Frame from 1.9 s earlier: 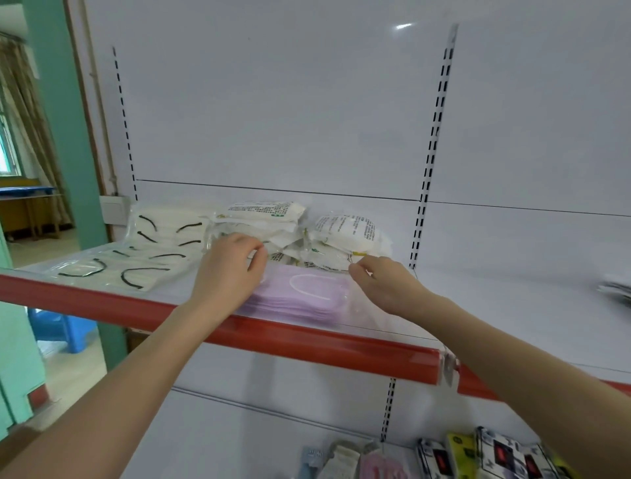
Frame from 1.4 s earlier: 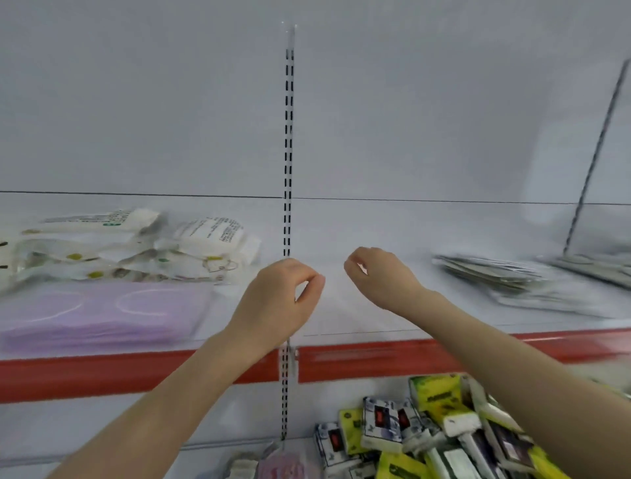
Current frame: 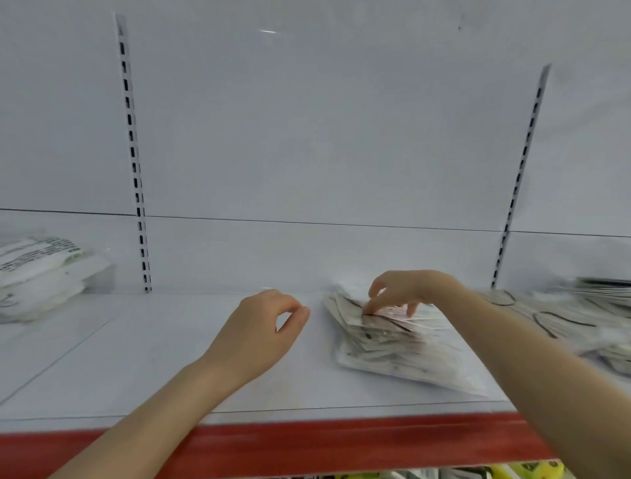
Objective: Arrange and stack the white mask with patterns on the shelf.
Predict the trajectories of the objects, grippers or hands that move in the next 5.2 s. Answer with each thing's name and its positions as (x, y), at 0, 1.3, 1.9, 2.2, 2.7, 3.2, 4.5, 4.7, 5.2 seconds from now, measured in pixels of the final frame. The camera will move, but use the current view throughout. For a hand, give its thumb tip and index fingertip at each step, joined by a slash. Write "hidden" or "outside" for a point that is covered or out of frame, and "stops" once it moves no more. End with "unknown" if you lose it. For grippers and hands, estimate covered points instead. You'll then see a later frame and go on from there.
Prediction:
white patterned packaged masks: (394, 311) (287, 260) (218, 317) (213, 331) (223, 328) (222, 325) (187, 300) (167, 296) (154, 302)
left hand: (306, 301)/(307, 308) (272, 261)/(273, 237) (181, 322)/(167, 268) (180, 319)/(156, 258) (184, 317)/(173, 287) (181, 317)/(177, 303) (150, 277)/(139, 285) (210, 284)/(196, 286) (346, 338)/(332, 328)
right hand: (363, 311)/(373, 303) (330, 233)/(326, 227) (252, 309)/(261, 296) (237, 283)/(260, 283) (252, 261)/(262, 284) (268, 321)/(261, 311) (211, 279)/(228, 283) (237, 260)/(252, 251) (394, 303)/(395, 294)

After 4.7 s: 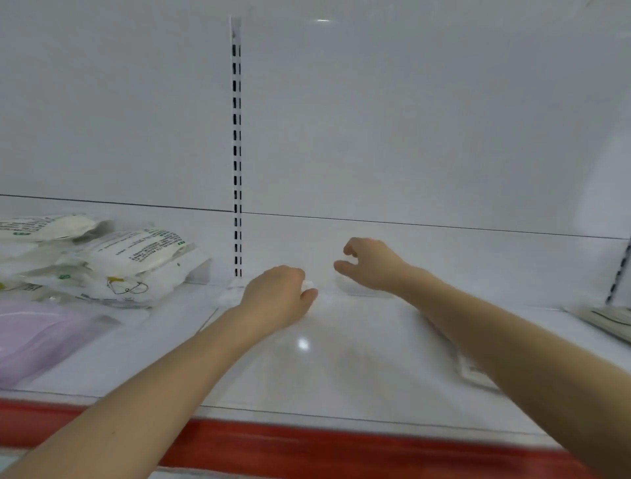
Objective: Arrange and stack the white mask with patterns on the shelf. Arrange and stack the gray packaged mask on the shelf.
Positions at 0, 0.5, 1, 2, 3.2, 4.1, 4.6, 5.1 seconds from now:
gray packaged masks: (504, 339) (504, 339) (495, 337) (376, 270) (260, 316) (216, 360) (244, 362) (244, 362)
left hand: (314, 282)/(296, 283) (486, 353)/(455, 339) (494, 360)/(474, 332) (322, 263)/(331, 249) (206, 297)/(188, 292) (157, 340)/(161, 340) (242, 298)/(239, 295) (482, 337)/(464, 332)
right hand: (335, 260)/(345, 251) (530, 317)/(523, 306) (504, 362)/(481, 335) (368, 303)/(362, 283) (328, 273)/(332, 290) (270, 332)/(287, 341) (324, 284)/(336, 302) (521, 278)/(520, 288)

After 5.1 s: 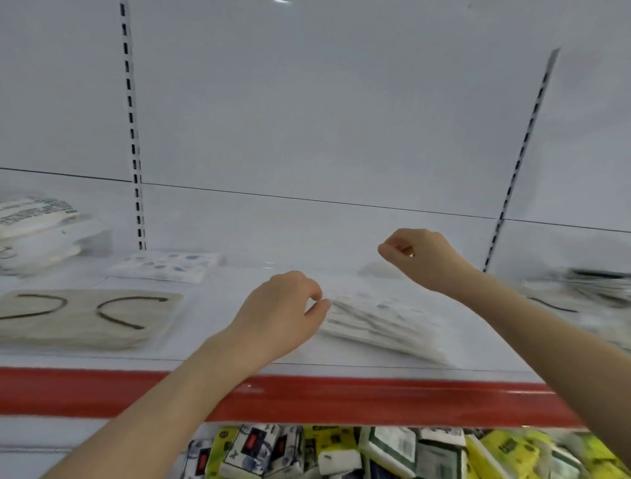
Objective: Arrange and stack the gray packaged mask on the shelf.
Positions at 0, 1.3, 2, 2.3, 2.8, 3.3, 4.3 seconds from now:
white patterned packaged masks: (383, 328) (408, 330) (409, 292) (407, 294) (411, 288) (397, 296) (171, 258)
left hand: (330, 291)/(324, 290) (376, 311)/(368, 302) (377, 291)/(364, 254) (376, 301)/(365, 264) (380, 285)/(366, 256) (359, 298)/(359, 289) (134, 246)/(130, 249)
right hand: (380, 244)/(383, 254) (439, 339)/(422, 321) (439, 291)/(431, 266) (458, 254)/(455, 239) (451, 233)/(443, 245) (442, 293)/(448, 300) (212, 253)/(218, 254)

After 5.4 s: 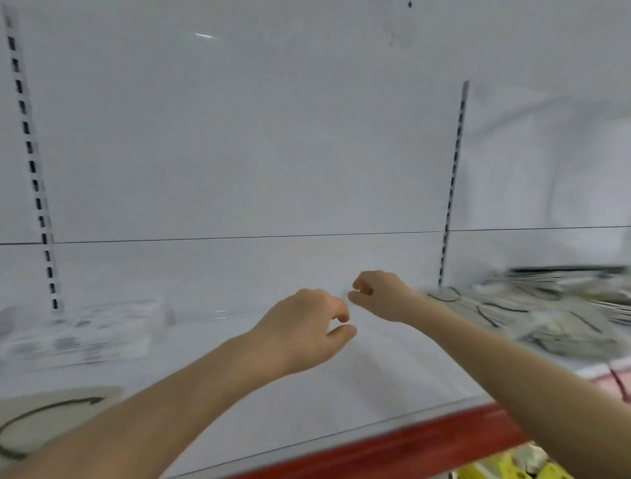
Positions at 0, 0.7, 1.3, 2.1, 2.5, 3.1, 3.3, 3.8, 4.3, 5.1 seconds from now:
gray packaged masks: (483, 308) (463, 308) (456, 303) (387, 312) (388, 315) (375, 301) (319, 291) (40, 374) (41, 392) outside
left hand: (357, 317)/(350, 313) (524, 344)/(498, 335) (520, 342)/(500, 338) (399, 309)/(344, 265) (379, 310)/(355, 293) (346, 314)/(352, 308) (266, 310)/(278, 306) outside outside (287, 368)/(281, 375)
right hand: (348, 290)/(353, 285) (521, 289)/(559, 300) (507, 313)/(510, 307) (465, 305)/(459, 291) (472, 290)/(454, 271) (452, 291)/(441, 297) (394, 280)/(388, 290) (84, 374)/(94, 386) (64, 395)/(96, 369) (292, 320)/(298, 318)

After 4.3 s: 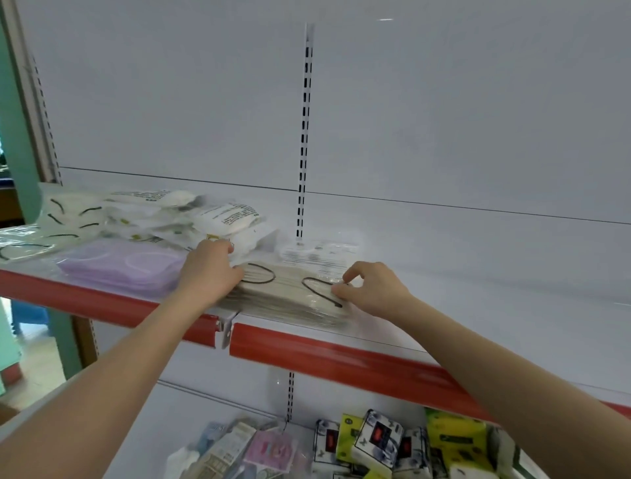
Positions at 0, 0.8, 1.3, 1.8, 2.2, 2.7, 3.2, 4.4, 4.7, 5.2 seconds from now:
left hand: (237, 266)/(229, 248) (509, 309)/(493, 317) outside outside outside outside outside (612, 322)/(615, 301) outside/(596, 292) (594, 319)/(565, 305)
right hand: (332, 284)/(342, 276) (498, 281)/(498, 283) outside outside outside outside outside outside outside outside

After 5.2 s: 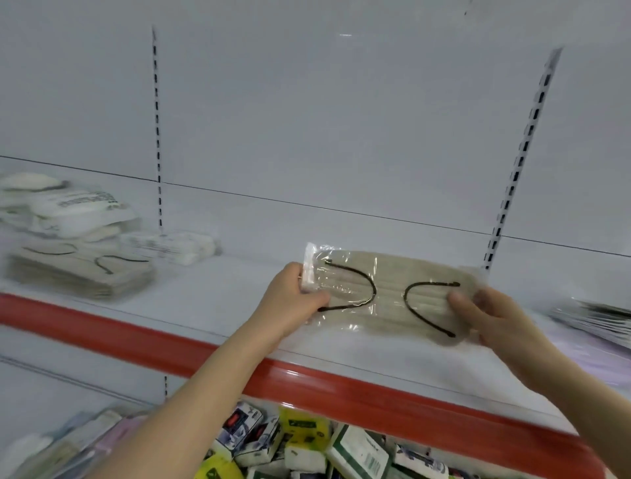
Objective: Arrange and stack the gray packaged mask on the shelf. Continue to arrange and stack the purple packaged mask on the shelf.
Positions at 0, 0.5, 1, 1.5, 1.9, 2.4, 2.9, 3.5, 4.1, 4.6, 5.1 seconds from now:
gray packaged masks: (389, 294) (104, 218) (17, 244) (17, 242) (2, 241) (2, 241) hidden hidden hidden hidden hidden
purple packaged masks: (587, 351) (587, 351) (587, 351) (587, 351) (587, 351) (587, 351) (587, 351) (619, 369) (572, 331) (491, 296) (478, 331)
left hand: (324, 297)/(313, 285) (90, 206)/(80, 196) (41, 234)/(28, 236) (29, 231)/(29, 245) (20, 206)/(21, 229) (154, 220)/(120, 249) (449, 310)/(416, 335) (563, 376)/(538, 349) (535, 322)/(535, 321) (461, 274)/(460, 269) (422, 316)/(425, 296)
right hand: (448, 292)/(459, 315) (211, 223)/(210, 233) (131, 257)/(142, 258) (136, 243)/(138, 258) (149, 229)/(159, 240) (224, 244)/(230, 251) (482, 310)/(488, 306) outside (585, 340)/(570, 328) (496, 338)/(485, 302) (518, 307)/(507, 307)

